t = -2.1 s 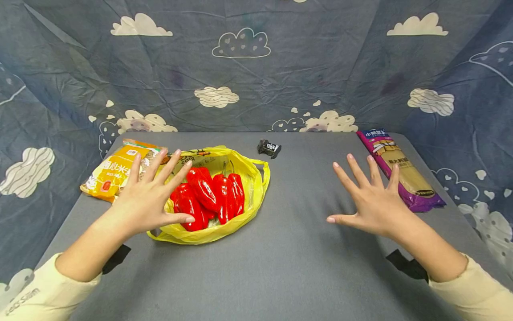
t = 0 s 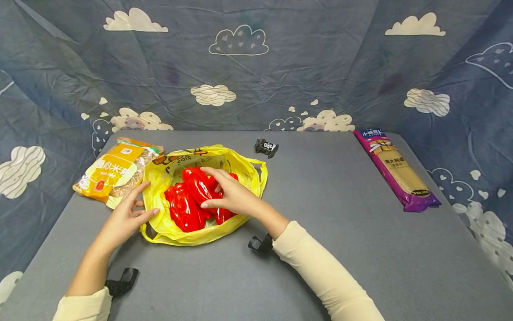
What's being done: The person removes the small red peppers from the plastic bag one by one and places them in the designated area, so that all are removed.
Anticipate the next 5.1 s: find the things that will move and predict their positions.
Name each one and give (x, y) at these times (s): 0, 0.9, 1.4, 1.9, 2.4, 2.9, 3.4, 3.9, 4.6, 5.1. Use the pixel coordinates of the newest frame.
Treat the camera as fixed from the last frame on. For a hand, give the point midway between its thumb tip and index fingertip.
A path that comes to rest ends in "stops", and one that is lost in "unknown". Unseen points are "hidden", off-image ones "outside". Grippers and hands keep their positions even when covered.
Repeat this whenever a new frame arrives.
small red pepper: (199, 185) (198, 181) (267, 173) (297, 189) stops
small red pepper: (232, 178) (232, 178) (232, 178) (232, 178) (232, 178) (232, 178) (232, 178) (238, 189) (236, 193) (244, 180)
right hand: (209, 186) (213, 186) (277, 178) (304, 189) (304, 189) (293, 177) (252, 183) (242, 187) (241, 189) (254, 177)

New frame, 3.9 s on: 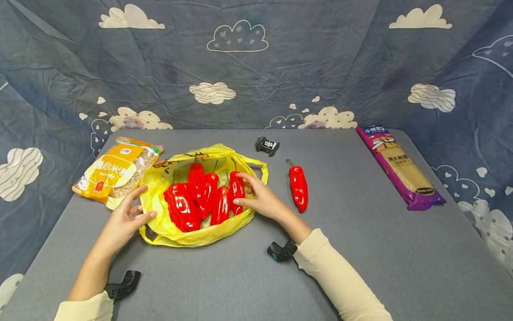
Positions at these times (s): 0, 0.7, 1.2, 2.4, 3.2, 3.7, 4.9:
small red pepper: (237, 192) (235, 196) (244, 185) (313, 189) (310, 184) stops
right hand: (243, 187) (241, 189) (254, 177) (321, 183) (303, 175) (251, 190) (231, 191)

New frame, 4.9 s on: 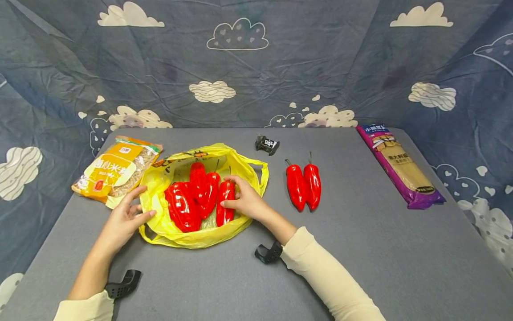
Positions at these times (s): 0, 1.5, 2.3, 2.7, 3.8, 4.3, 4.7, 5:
small red pepper: (226, 202) (330, 185) (327, 187) stops
small red pepper: (209, 193) (209, 193) (209, 193) (209, 193) (210, 192) (215, 196) (225, 193) (258, 172)
right hand: (231, 190) (337, 169) (334, 163) (280, 158) (218, 182) (221, 183) (228, 180) (266, 160)

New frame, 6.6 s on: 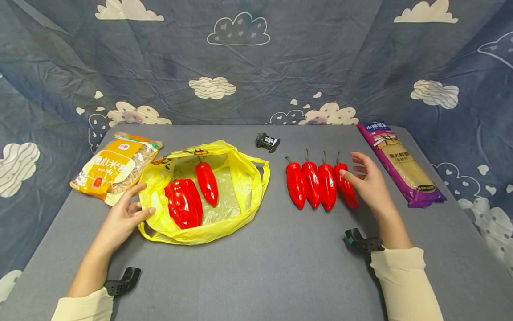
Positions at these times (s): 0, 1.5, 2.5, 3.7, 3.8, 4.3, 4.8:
small red pepper: (207, 183) (207, 183) (227, 186) (315, 233) stops
right hand: (350, 162) (214, 182) (233, 186) (320, 230) (319, 230) (314, 223) (254, 198)

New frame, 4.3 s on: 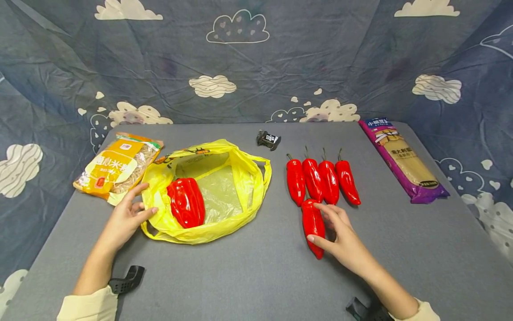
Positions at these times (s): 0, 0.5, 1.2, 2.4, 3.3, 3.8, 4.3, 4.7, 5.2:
small red pepper: (186, 203) (186, 203) (186, 203) (258, 180) (347, 219) (344, 226) (337, 229) (342, 233) (342, 233)
right hand: (316, 220) (255, 196) (192, 196) (265, 182) (353, 217) (349, 224) (344, 226) (327, 202) (227, 186)

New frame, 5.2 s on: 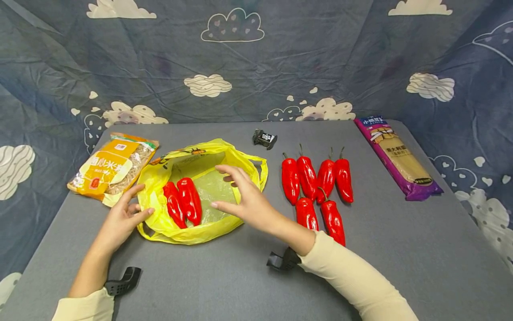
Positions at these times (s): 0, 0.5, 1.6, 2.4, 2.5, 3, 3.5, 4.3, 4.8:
small red pepper: (190, 201) (190, 201) (198, 195) (324, 187) (332, 195) (352, 226) (346, 229) (347, 225) (347, 225)
right hand: (223, 186) (198, 191) (203, 191) (330, 190) (341, 196) (359, 222) (354, 224) (277, 181) (202, 193)

